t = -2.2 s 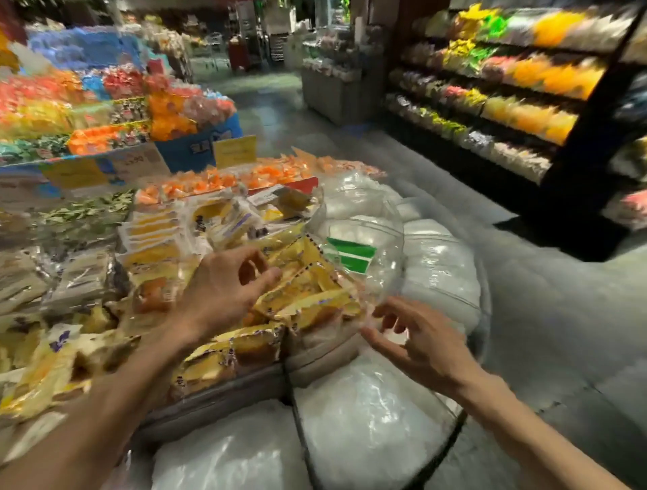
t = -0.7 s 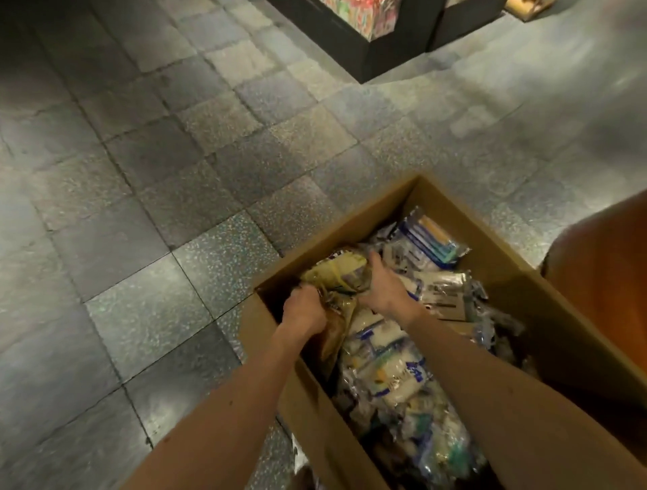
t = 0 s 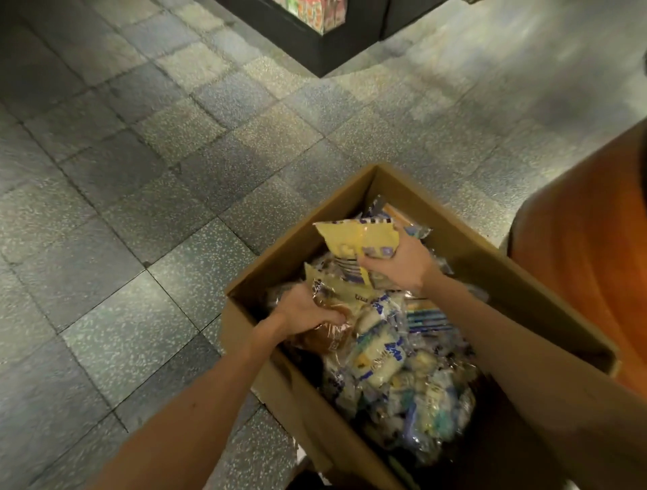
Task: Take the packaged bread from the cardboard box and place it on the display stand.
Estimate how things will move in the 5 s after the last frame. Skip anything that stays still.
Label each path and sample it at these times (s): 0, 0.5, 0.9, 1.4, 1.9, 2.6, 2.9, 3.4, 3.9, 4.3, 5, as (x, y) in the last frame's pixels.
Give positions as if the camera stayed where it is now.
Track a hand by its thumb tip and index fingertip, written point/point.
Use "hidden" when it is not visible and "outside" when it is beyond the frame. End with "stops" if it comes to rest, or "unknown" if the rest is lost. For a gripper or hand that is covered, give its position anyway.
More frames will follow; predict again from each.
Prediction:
bread bun in yellow wrapper: (332, 313) (354, 377) hidden hidden hidden hidden hidden hidden hidden hidden hidden
bread bun in yellow wrapper: (358, 245) (513, 375) outside hidden hidden hidden hidden hidden hidden hidden hidden
left hand: (346, 323)/(334, 293) (412, 396)/(336, 314) unknown
right hand: (354, 259)/(377, 231) (481, 365)/(483, 332) outside unknown

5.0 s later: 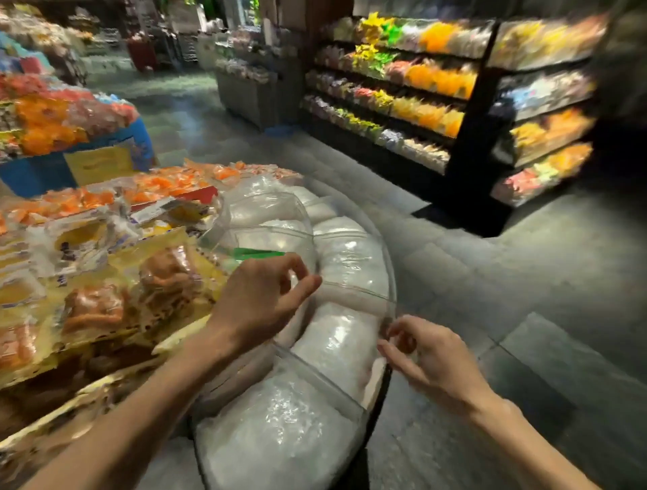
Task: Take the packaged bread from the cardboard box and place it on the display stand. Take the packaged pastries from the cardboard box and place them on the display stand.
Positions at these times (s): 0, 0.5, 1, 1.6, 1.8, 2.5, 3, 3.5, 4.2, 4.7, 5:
small white pastry in clear blue-marked wrapper: hidden hidden hidden outside outside outside outside hidden outside (414, 447) (369, 430)
small white pastry in clear blue-marked wrapper: hidden hidden hidden outside outside outside outside hidden (555, 464) (418, 386) (376, 373)
square toast slice in clear wrapper: hidden hidden hidden hidden hidden outside outside hidden (510, 477) (376, 375) (335, 361)
left hand: (321, 274)/(306, 283) outside outside outside outside outside outside unknown
right hand: (378, 345)/(388, 343) outside outside outside outside outside outside unknown

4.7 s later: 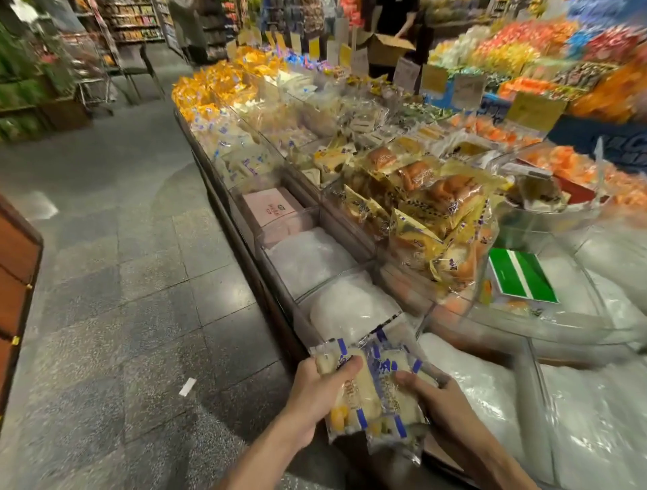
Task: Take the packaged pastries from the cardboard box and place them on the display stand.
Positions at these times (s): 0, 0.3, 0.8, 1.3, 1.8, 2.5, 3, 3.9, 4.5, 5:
small white pastry in clear blue-marked wrapper: (347, 389) (363, 370) (357, 318) (368, 315) (373, 297) (371, 287) (366, 277) stops
small white pastry in clear blue-marked wrapper: (396, 394) (409, 364) (383, 320) (393, 313) (406, 316) (406, 317) (388, 308) (398, 300) (391, 294) (391, 294)
small white pastry in clear blue-marked wrapper: hidden hidden hidden hidden hidden hidden (425, 345) (426, 347) (373, 316) (351, 295)
square toast slice in clear wrapper: (396, 338) (410, 318) (404, 294) (419, 298) (432, 300) (434, 301) (443, 307) (445, 312) (406, 291) (400, 302)
left hand: (364, 359)/(348, 364) (375, 333)/(358, 339) (350, 297)/(348, 289) (365, 295)/(358, 298) (371, 285)/(367, 270) (389, 292)/(389, 288) (377, 304)/(384, 287) (393, 305)/(407, 300) (369, 302)/(373, 291) (345, 293)/(348, 283)
right hand: (390, 381)/(386, 366) (408, 349)/(403, 340) (388, 309)/(393, 312) (390, 296)/(410, 322) (412, 309)/(424, 314) (416, 310)/(422, 315) (432, 313)/(440, 319) (438, 318)/(443, 318) (421, 287)/(399, 295) (404, 303)/(401, 302)

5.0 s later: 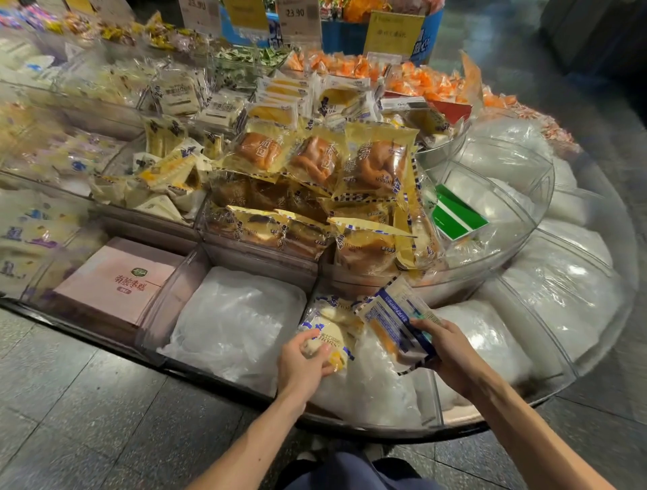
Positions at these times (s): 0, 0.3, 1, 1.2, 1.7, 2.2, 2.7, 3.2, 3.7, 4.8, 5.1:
square toast slice in clear wrapper: (400, 323) (396, 326) (322, 321) (321, 318) (303, 332) (261, 325) (223, 285) (230, 285) (225, 290) hidden hidden
left hand: (328, 347)/(320, 331) (339, 340)/(327, 336) (302, 315)/(313, 304) (283, 309)/(301, 302) (259, 320)/(280, 300) (241, 320)/(226, 299) (198, 280)/(205, 266) (194, 295)/(208, 277) (209, 260)/(210, 261) unknown
right hand: (409, 323)/(399, 320) (402, 328)/(395, 321) (338, 355)/(339, 308) (331, 383)/(366, 285) (346, 313)/(322, 310) (288, 297)/(272, 313) (227, 288)/(240, 282) (209, 297)/(235, 289) (229, 300)/(241, 294) unknown

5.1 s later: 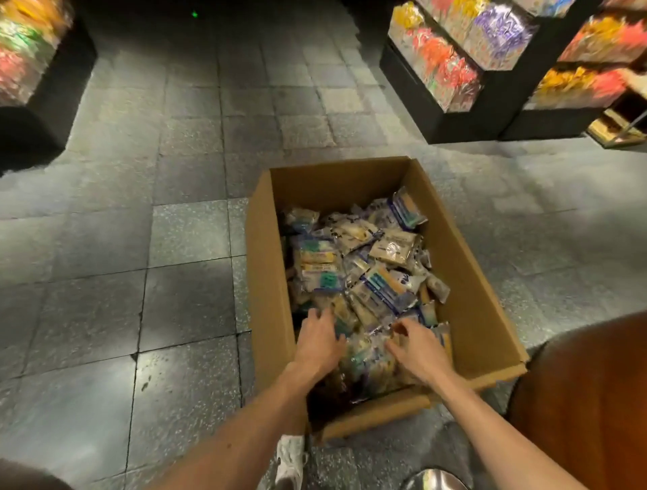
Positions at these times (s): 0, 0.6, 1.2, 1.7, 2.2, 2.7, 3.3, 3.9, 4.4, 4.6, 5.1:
small white pastry in clear blue-marked wrapper: hidden hidden hidden (328, 255) (329, 261) (315, 347) hidden hidden hidden hidden hidden
square toast slice in clear wrapper: (394, 247) (394, 247) (377, 267) (353, 319) (359, 324) (403, 355) hidden hidden hidden hidden hidden
square toast slice in clear wrapper: (384, 290) (384, 290) (366, 303) (385, 320) (412, 343) (452, 379) hidden hidden hidden hidden hidden
left hand: (345, 334)/(332, 310) (337, 291)/(330, 238) (340, 269)/(334, 247) (328, 264)/(323, 248) (335, 283)/(326, 261) (330, 370)/(321, 335) unknown
right hand: (384, 340)/(390, 325) (375, 274)/(392, 231) (354, 291)/(386, 268) (355, 318)/(378, 298) (357, 318)/(375, 299) (397, 368)/(398, 318) unknown

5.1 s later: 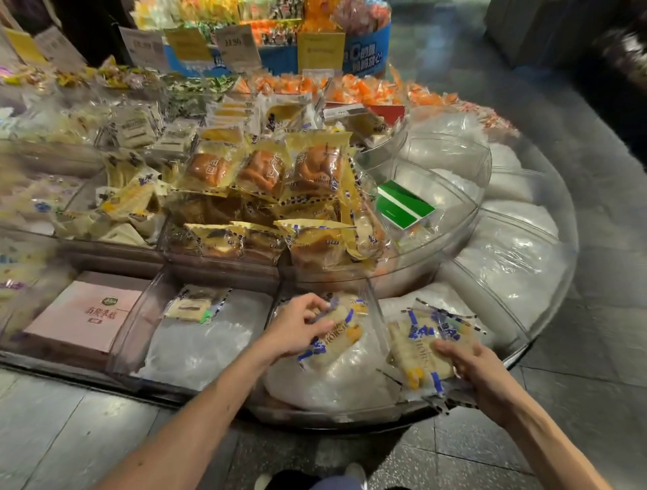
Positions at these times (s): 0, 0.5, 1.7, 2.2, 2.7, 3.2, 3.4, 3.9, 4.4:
small white pastry in clear blue-marked wrapper: (332, 335) (355, 325) (329, 331) stops
small white pastry in clear blue-marked wrapper: (420, 354) (431, 356) (289, 363) (289, 398) (285, 401) hidden hidden hidden hidden
square toast slice in clear wrapper: (453, 328) (468, 332) (364, 362) (368, 371) (365, 372) (309, 365) (270, 372) (207, 312) (237, 307)
square toast slice in clear wrapper: hidden hidden hidden hidden hidden (322, 311) (307, 334) (288, 308) (278, 304)
left hand: (335, 322)/(329, 312) (359, 341)/(357, 314) (277, 366)/(267, 324) (282, 397)/(277, 386) (279, 384)/(286, 383) (302, 352)/(292, 335) (261, 351)/(255, 337) (190, 319)/(183, 309) (224, 310)/(224, 295)
right hand: (432, 347)/(429, 351) (444, 348)/(443, 347) (368, 353)/(368, 335) (368, 365)/(368, 348) (365, 364)/(365, 348) (307, 351)/(309, 334) (290, 324)/(291, 331) (289, 295)/(286, 294) (282, 294)/(279, 290)

